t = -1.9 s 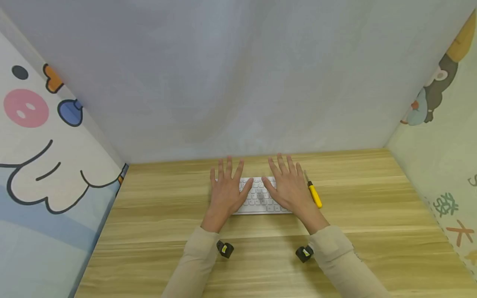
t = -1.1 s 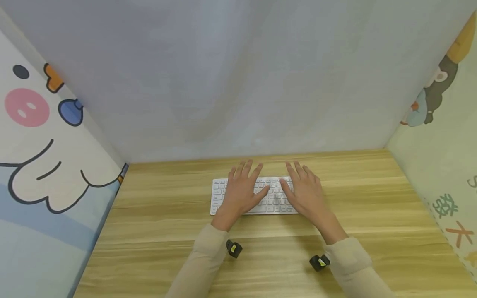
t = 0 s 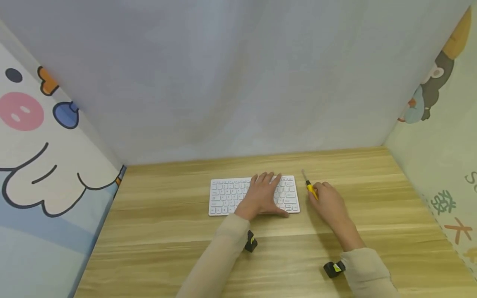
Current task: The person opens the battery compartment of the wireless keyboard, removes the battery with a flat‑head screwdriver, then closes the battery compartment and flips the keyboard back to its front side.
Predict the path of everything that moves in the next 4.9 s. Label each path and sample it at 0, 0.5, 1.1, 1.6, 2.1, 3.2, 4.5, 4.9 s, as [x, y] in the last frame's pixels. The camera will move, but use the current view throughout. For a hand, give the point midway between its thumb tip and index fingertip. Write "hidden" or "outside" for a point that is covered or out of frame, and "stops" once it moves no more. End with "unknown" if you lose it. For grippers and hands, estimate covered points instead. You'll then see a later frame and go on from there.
white wireless keyboard: [254, 195] [253, 197] [256, 194] [257, 188] [255, 184] [248, 177] [248, 178] [252, 177]
left hand: [279, 191] [278, 192] [278, 187] [277, 181] [270, 171] [249, 159] [244, 159] [245, 158]
right hand: [305, 188] [306, 189] [305, 190] [305, 190] [304, 190] [302, 180] [259, 195] [253, 200]

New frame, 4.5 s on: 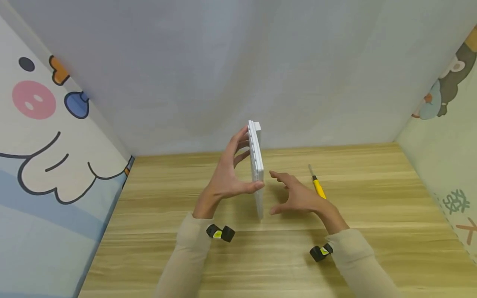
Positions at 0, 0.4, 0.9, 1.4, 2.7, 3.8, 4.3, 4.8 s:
white wireless keyboard: [257, 171] [260, 170] [259, 171] [259, 171] [244, 181] [242, 190] stops
small white battery cover: hidden hidden hidden hidden [276, 168] [269, 172] stops
left hand: [253, 152] [254, 151] [251, 151] [240, 149] [204, 176] [204, 189] stops
right hand: [266, 189] [259, 194] [259, 197] [268, 194] [277, 184] [271, 185] stops

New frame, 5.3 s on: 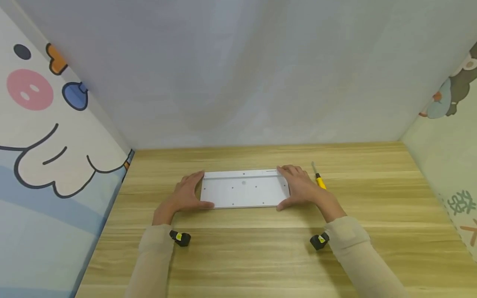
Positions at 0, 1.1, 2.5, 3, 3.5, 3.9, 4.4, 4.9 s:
small white battery cover: [271, 171] [271, 172] [270, 172] [270, 173] [269, 172] [269, 172] [270, 170] [280, 165]
left hand: [208, 185] [241, 177] stops
right hand: [272, 184] [266, 173] [266, 171] [266, 171] [266, 171] [267, 170] [267, 169] [278, 163]

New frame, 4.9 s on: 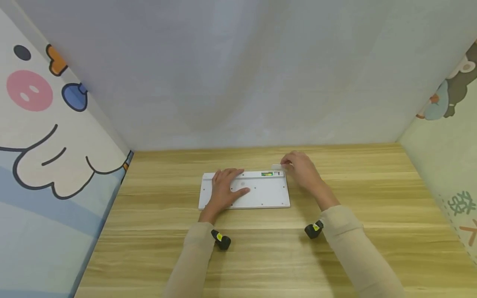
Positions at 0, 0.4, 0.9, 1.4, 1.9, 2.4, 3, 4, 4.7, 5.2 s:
small white battery cover: [279, 166] [289, 162] stops
right hand: [277, 164] [285, 162] [286, 163] [287, 163] [288, 165] [291, 164] [300, 166] [311, 176] [309, 171] [304, 167]

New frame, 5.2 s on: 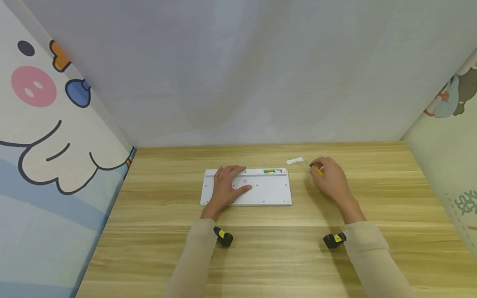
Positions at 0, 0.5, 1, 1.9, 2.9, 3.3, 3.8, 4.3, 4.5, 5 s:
yellow-handled screwdriver: [317, 170] [310, 167] [304, 167] [298, 172] [290, 166] [283, 168] [283, 168] [282, 168] [282, 168] [293, 166]
right hand: [305, 165] [297, 163] [290, 165] [283, 171] [281, 170] [280, 167] [276, 164] [275, 165] [278, 168] [281, 170]

